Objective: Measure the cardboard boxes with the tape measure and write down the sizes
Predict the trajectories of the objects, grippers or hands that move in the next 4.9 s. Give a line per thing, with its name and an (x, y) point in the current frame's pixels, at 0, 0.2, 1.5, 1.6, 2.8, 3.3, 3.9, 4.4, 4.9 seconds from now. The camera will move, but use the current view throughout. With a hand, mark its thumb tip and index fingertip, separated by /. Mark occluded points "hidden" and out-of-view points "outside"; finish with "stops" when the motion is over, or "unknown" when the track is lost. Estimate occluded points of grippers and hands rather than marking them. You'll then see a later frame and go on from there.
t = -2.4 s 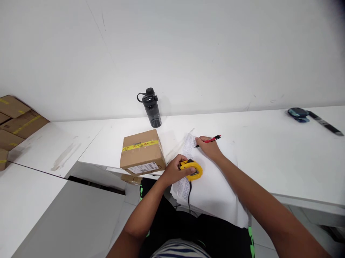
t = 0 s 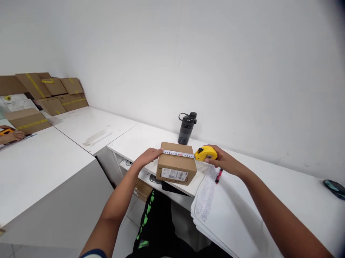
yellow tape measure: (206, 153) (205, 153) (201, 162) (202, 161) (189, 136) (189, 137) (195, 199) (210, 181) (212, 182)
red and black pen: (219, 176) (219, 176) (219, 176) (219, 176) (219, 176) (219, 176) (219, 176) (219, 176) (245, 175)
small cardboard box with yellow tape and white labels: (176, 163) (176, 163) (176, 163) (176, 163) (168, 153) stops
left hand: (163, 148)/(156, 157) (166, 150)/(160, 159) (195, 146)/(191, 150) (192, 150)/(189, 152) (156, 144)/(149, 151) (157, 144)/(150, 152) (180, 184)/(189, 194) (217, 176)/(210, 179) (218, 181)/(210, 181)
right hand: (206, 158)/(204, 147) (203, 159)/(202, 147) (194, 167)/(208, 154) (197, 166)/(209, 153) (191, 142)/(185, 134) (191, 143)/(187, 135) (192, 207)/(192, 189) (232, 173)/(221, 164) (232, 165)/(227, 167)

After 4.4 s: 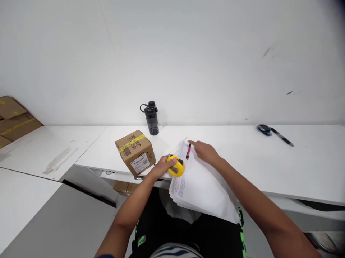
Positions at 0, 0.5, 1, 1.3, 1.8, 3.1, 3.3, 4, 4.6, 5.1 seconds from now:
yellow tape measure: (176, 166) (181, 166) (181, 165) (181, 166) (181, 165) (180, 165) (181, 165) (167, 171) (157, 176) (148, 134)
red and black pen: (189, 150) (204, 149) (200, 149) (200, 149) (200, 149) (202, 148) (205, 149) (167, 164) stops
left hand: (178, 161)/(177, 165) (184, 163)/(181, 165) (184, 163)/(181, 164) (184, 163)/(181, 164) (184, 163)/(181, 164) (184, 163)/(182, 164) (184, 163)/(181, 164) (162, 181)/(167, 163) (120, 146)/(115, 149) (120, 154)/(116, 164)
right hand: (195, 151)/(187, 146) (194, 143)/(192, 146) (189, 147)/(192, 154) (189, 148)/(192, 155) (189, 148)/(192, 155) (192, 147)/(194, 155) (194, 146)/(193, 151) (174, 183)/(166, 154) (161, 181)/(159, 161) (151, 135)/(148, 127)

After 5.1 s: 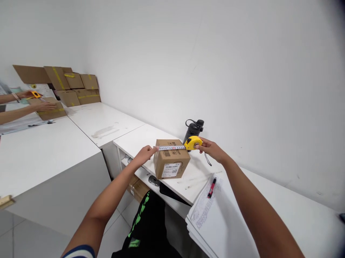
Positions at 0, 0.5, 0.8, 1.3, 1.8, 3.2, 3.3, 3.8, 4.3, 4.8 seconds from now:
yellow tape measure: (193, 143) (195, 145) (183, 173) (182, 161) (194, 149) (196, 159) (199, 159) (193, 158) (170, 145) (225, 196)
small cardboard box with yellow tape and white labels: (171, 159) (171, 159) (171, 159) (171, 159) (172, 158) (169, 164) (169, 163) (169, 165) (178, 167) (177, 151)
left hand: (161, 147)/(153, 153) (158, 141)/(153, 147) (167, 128)/(164, 133) (169, 136)/(165, 141) (172, 167)/(170, 147) (156, 155)/(155, 147) (156, 155)/(155, 147) (157, 154)/(158, 149) (166, 155)/(164, 147) (210, 195)/(209, 180)
right hand: (195, 145)/(192, 137) (196, 150)/(199, 141) (181, 176)/(185, 163) (180, 163)/(182, 150) (193, 157)/(196, 143) (194, 163)/(195, 152) (197, 164)/(197, 152) (189, 162)/(191, 148) (168, 147)/(168, 137) (231, 206)/(233, 185)

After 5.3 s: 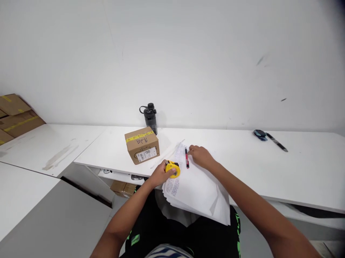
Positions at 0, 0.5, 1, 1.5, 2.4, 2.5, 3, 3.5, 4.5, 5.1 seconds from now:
yellow tape measure: (172, 169) (173, 168) (173, 167) (173, 166) (172, 165) (172, 165) (172, 165) (172, 165) (151, 160) (154, 129)
red and black pen: (187, 158) (189, 134) (197, 150) (197, 150) (196, 150) (197, 149) (197, 149) (197, 148) (161, 158) (161, 158)
left hand: (176, 169)/(173, 166) (176, 169)/(173, 167) (176, 167)/(172, 166) (178, 170)/(174, 165) (174, 165)/(168, 157) (173, 165)/(169, 155) (173, 164)/(169, 154) (172, 164)/(169, 158) (142, 164)/(143, 158) (118, 143)/(121, 148)
right hand: (191, 154)/(185, 152) (186, 142)/(185, 144) (185, 148)/(191, 155) (185, 149)/(192, 155) (186, 149)/(192, 155) (187, 149)/(192, 155) (187, 149)/(193, 155) (187, 149)/(190, 155) (152, 167)/(153, 157) (160, 133)/(158, 127)

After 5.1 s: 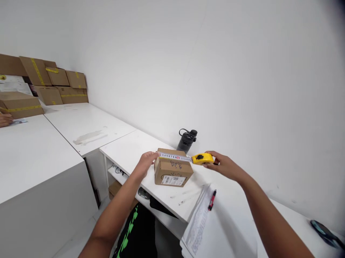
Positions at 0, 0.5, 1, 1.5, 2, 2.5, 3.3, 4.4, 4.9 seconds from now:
yellow tape measure: (203, 158) (198, 158) (193, 178) (180, 175) (183, 165) (182, 154) (172, 156) (197, 166) (194, 165)
left hand: (160, 153)/(159, 158) (167, 158)/(161, 163) (171, 138)/(170, 144) (177, 149)/(172, 153) (180, 151)/(175, 157) (178, 146)/(174, 159) (147, 153)/(146, 152) (158, 154)/(150, 160) unknown
right hand: (206, 164)/(203, 156) (201, 162)/(196, 151) (192, 182)/(194, 168) (177, 177)/(179, 165) (183, 167)/(185, 158) (180, 158)/(183, 148) (172, 160)/(174, 149) (198, 170)/(194, 158) (195, 169)/(191, 156)

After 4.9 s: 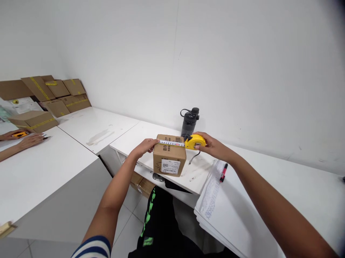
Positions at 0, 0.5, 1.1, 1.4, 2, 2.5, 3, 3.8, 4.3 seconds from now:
yellow tape measure: (195, 142) (209, 192) (228, 168) (219, 161) (216, 160) (217, 160) stops
red and black pen: (224, 173) (224, 173) (224, 173) (224, 173) (224, 166) (242, 175) (241, 176) (243, 176) (245, 176)
right hand: (196, 145)/(192, 134) (216, 200)/(210, 177) (231, 175)/(228, 161) (238, 170)/(231, 166) (232, 168)/(228, 164) (230, 165)/(234, 176) (229, 167)/(231, 176) (231, 167)/(239, 177) (233, 167)/(240, 178)

